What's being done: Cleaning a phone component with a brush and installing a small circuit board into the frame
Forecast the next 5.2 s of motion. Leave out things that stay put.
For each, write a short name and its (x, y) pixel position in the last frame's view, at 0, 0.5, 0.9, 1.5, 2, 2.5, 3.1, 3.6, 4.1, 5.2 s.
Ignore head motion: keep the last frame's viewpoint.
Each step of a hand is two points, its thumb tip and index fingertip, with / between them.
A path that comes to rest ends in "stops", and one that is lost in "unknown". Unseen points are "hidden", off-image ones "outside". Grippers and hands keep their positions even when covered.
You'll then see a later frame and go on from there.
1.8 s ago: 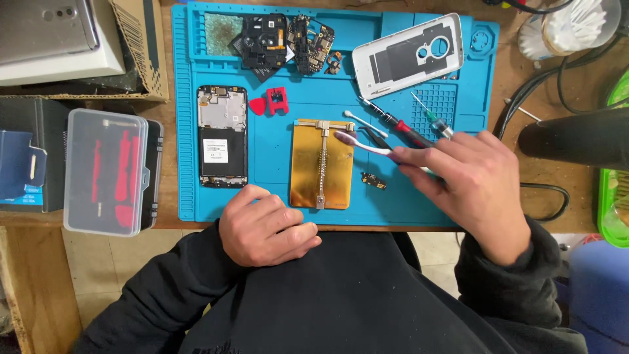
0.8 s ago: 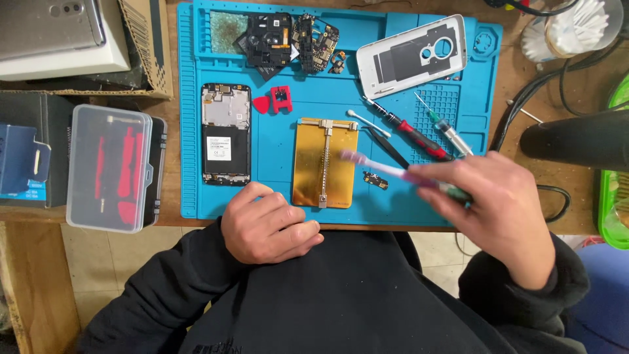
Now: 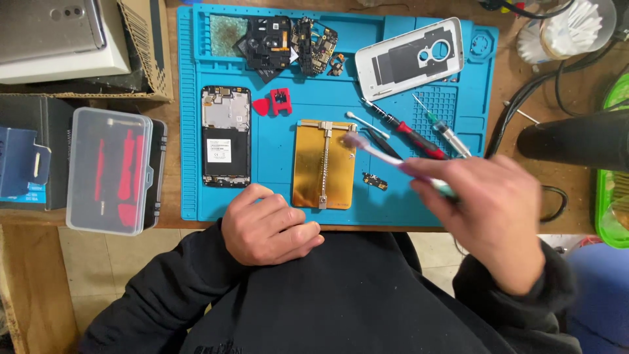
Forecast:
purple and white toothbrush: (405, 166) (368, 165) (356, 181) (397, 170) (404, 166) (396, 164) (395, 195) (370, 172) (362, 180) (375, 143)
left hand: (325, 235)/(311, 226) (325, 236)/(312, 226) (323, 235)/(311, 227) (320, 236)/(309, 227) (320, 236)/(308, 227) (321, 235)/(309, 227) (321, 234)/(308, 227) (318, 239)/(309, 229) (304, 251)/(296, 237) (308, 269)/(279, 247)
right hand: (413, 181)/(411, 166) (371, 174)/(369, 161) (357, 193)/(361, 194) (406, 179)/(399, 169) (409, 175)/(410, 169) (401, 175)/(404, 168) (404, 211)/(396, 197) (381, 184)/(373, 170) (376, 191)/(369, 177) (389, 163)/(404, 155)

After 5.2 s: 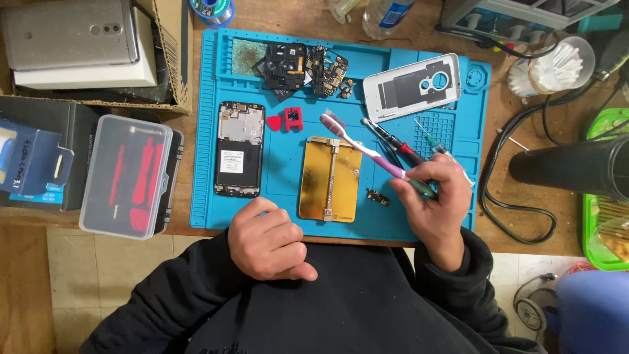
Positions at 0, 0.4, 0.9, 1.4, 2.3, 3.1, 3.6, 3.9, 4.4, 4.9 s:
purple and white toothbrush: (382, 161) (388, 160) (386, 164) (388, 166) (391, 167) (382, 186) (379, 205) (372, 190) (384, 184) (389, 200)
left hand: (318, 277)/(288, 256) (321, 275)/(293, 254) (324, 266)/(299, 252) (324, 263)/(300, 250) (325, 258)/(300, 248) (325, 248)/(312, 241) (326, 253)/(311, 243) (324, 255)/(308, 244) (330, 263)/(290, 251) (330, 284)/(289, 252)
right hand: (394, 181)/(409, 173) (399, 182)/(428, 180) (398, 186)/(433, 192) (392, 181)/(434, 198) (407, 186)/(415, 177) (417, 192)/(395, 196) (392, 215)/(401, 204) (376, 198)/(409, 192) (415, 182)/(390, 186) (398, 208)/(401, 200)

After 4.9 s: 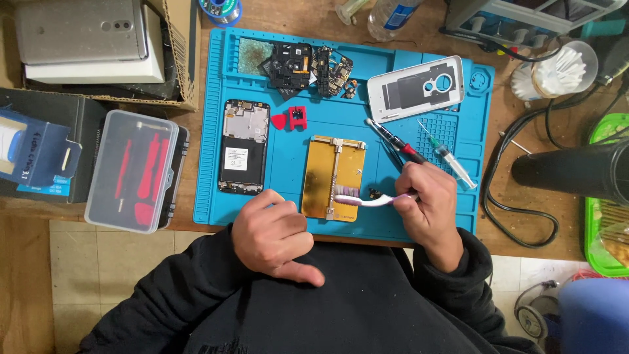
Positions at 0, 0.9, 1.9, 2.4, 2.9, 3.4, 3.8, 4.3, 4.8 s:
purple and white toothbrush: (391, 200) (371, 198) (377, 182) (381, 191) (384, 188) stops
left hand: (332, 281)/(291, 249) (331, 233)/(309, 240) (317, 294)/(286, 249) (327, 276)/(293, 248) (328, 272)/(292, 249) (328, 267)/(290, 248) (328, 266)/(291, 248) (329, 261)/(291, 247) (329, 257)/(292, 249)
right hand: (400, 207)/(403, 199) (374, 199)/(390, 197) (373, 187)/(403, 181) (375, 187)/(410, 195) (382, 184)/(409, 199) (380, 185)/(415, 199) (380, 185)/(417, 202) (381, 184)/(419, 196) (381, 184)/(411, 203)

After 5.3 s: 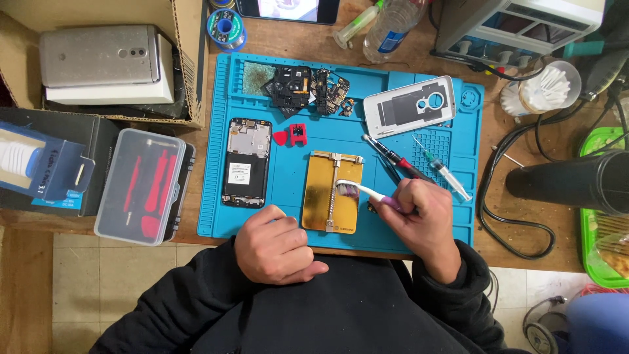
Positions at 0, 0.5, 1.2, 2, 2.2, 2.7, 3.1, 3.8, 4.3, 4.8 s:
purple and white toothbrush: (384, 200) (385, 198) (388, 201) (368, 191) (359, 197) (384, 173) (408, 193) (397, 192) (409, 216) (403, 212)
right hand: (379, 197)/(407, 214) (379, 196)/(406, 209) (376, 198)/(407, 217) (373, 194)/(367, 185) (364, 196)/(361, 196) (388, 184)/(386, 181) (408, 196)/(417, 200) (397, 202)/(402, 195) (408, 227)/(411, 221) (402, 227)/(407, 221)

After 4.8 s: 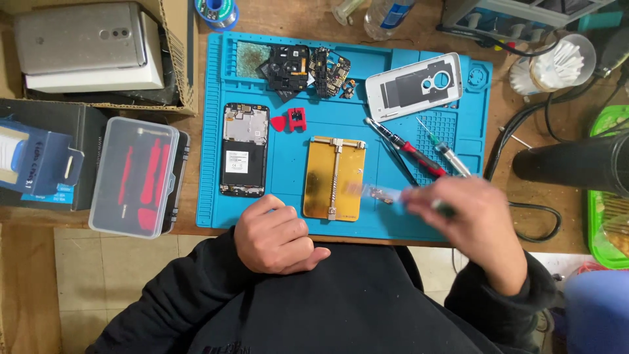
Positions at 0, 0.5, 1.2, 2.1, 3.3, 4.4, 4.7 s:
purple and white toothbrush: (406, 197) (416, 180) (414, 168) (410, 175) (425, 154) stops
small black circuit board: (381, 196) (381, 196) (381, 196) (381, 196) (381, 194) (345, 159) (343, 159)
left hand: (330, 250)/(291, 250) (331, 231)/(322, 220) (292, 0)/outside (346, 283)/(317, 275) (349, 207)/(343, 169) (338, 162)/(325, 146) (338, 142)/(335, 138)
right hand: (406, 212)/(411, 205) (417, 189)/(421, 176) (418, 174)/(420, 164) (405, 176)/(418, 172) (384, 201)/(395, 190) (353, 165)/(364, 145) (351, 163)/(364, 152)

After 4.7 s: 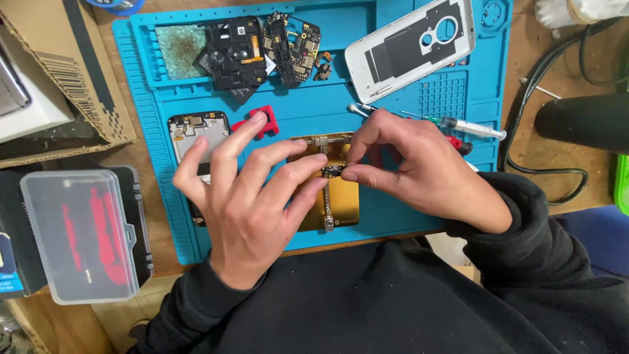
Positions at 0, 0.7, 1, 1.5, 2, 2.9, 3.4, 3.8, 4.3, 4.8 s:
small black circuit board: (334, 171) (345, 158) (345, 161) (345, 169) (346, 182) (351, 189) (363, 205) (366, 208) (368, 212) (370, 214)
left hand: (324, 162)/(320, 159) (335, 155)/(327, 163) (331, 164)/(322, 177) (329, 166)/(320, 181) (334, 184)/(327, 173) (343, 199)/(329, 184) (344, 216)/(339, 193) (350, 222)/(341, 205) (355, 230)/(342, 211) (357, 232)/(346, 214)
right hand: (344, 176)/(359, 160) (355, 158)/(364, 150) (356, 167)/(359, 144) (360, 172)/(360, 160) (367, 176)/(371, 182) (373, 183)/(381, 196) (390, 203)/(387, 220) (398, 193)/(394, 219) (396, 196)/(392, 219) (397, 198)/(393, 216)

